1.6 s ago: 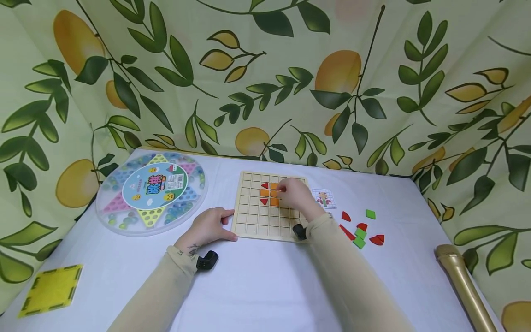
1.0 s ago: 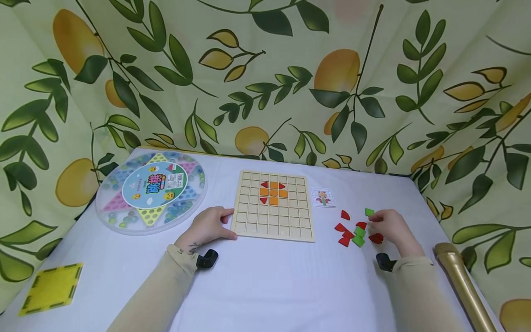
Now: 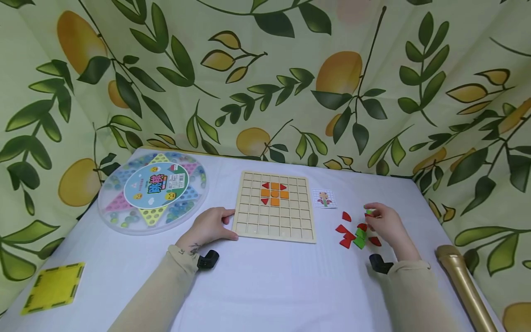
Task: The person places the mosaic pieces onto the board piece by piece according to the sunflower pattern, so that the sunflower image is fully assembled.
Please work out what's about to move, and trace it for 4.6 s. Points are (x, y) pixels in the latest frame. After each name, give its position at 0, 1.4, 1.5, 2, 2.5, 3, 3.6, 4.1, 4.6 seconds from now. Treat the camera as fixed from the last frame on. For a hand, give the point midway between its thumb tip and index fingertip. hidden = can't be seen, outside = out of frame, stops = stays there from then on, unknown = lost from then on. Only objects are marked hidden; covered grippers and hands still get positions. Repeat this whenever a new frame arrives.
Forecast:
right hand: (368, 217) (286, 202) (286, 202) (285, 203) (284, 204) (284, 203) (313, 191) (376, 213) (368, 211)

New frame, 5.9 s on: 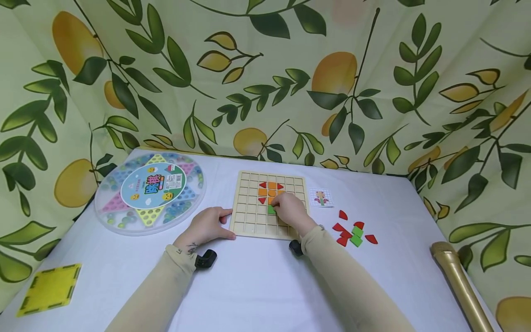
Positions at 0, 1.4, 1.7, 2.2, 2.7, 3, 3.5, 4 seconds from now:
green square tile: (358, 232) (345, 221) (297, 212) (272, 219) stops
green square tile: (356, 241) (356, 241) (356, 241) (356, 241) (356, 241) (356, 241) (354, 242) (310, 219)
right hand: (274, 209) (350, 228) (303, 215) (276, 217) (282, 213) (331, 211) (361, 248) (315, 223)

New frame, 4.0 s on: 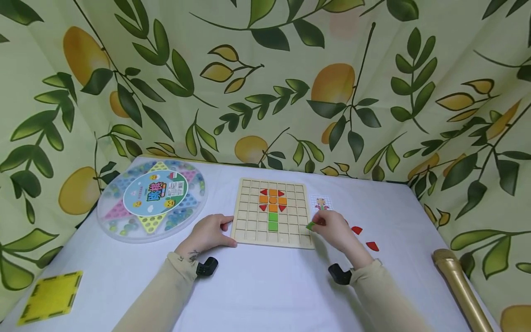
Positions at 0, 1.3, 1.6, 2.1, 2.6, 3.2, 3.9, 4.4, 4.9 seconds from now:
green square tile: (310, 225) (273, 236) stops
red quarter-circle tile: hidden hidden (342, 222) (341, 222) (335, 214) (289, 212) (283, 215) stops
right hand: (315, 229) (316, 214) (347, 223) (346, 227) (339, 216) (293, 212) (287, 213) stops

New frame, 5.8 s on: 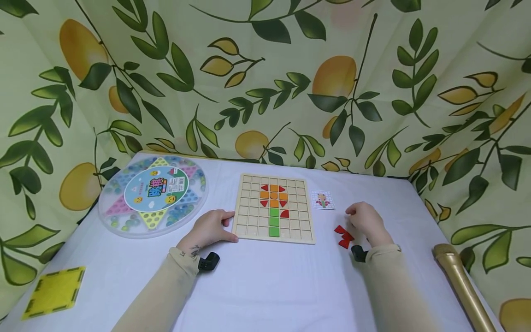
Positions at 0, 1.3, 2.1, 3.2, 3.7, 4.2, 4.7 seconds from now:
red quarter-circle tile: hidden (303, 212) (292, 214) stops
red quarter-circle tile: (373, 241) (373, 241) (373, 241) hidden (370, 242) (370, 242) (321, 219)
right hand: (349, 219) (308, 211) (296, 213) (352, 209) (377, 243) (378, 244) (324, 214)

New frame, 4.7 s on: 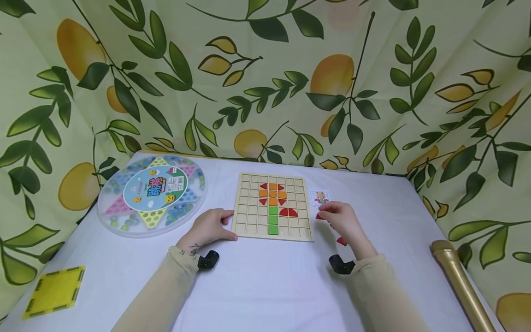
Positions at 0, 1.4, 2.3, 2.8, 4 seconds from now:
red quarter-circle tile: (319, 217) (283, 220) stops
right hand: (323, 212) (286, 221) stops

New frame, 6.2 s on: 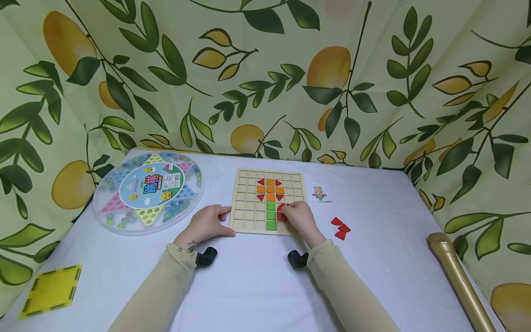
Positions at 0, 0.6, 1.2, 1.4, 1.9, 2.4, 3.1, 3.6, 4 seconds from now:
right hand: (287, 216) (281, 216) (284, 213) (283, 214) (283, 216) (286, 214) (328, 203) (341, 223) (337, 223)

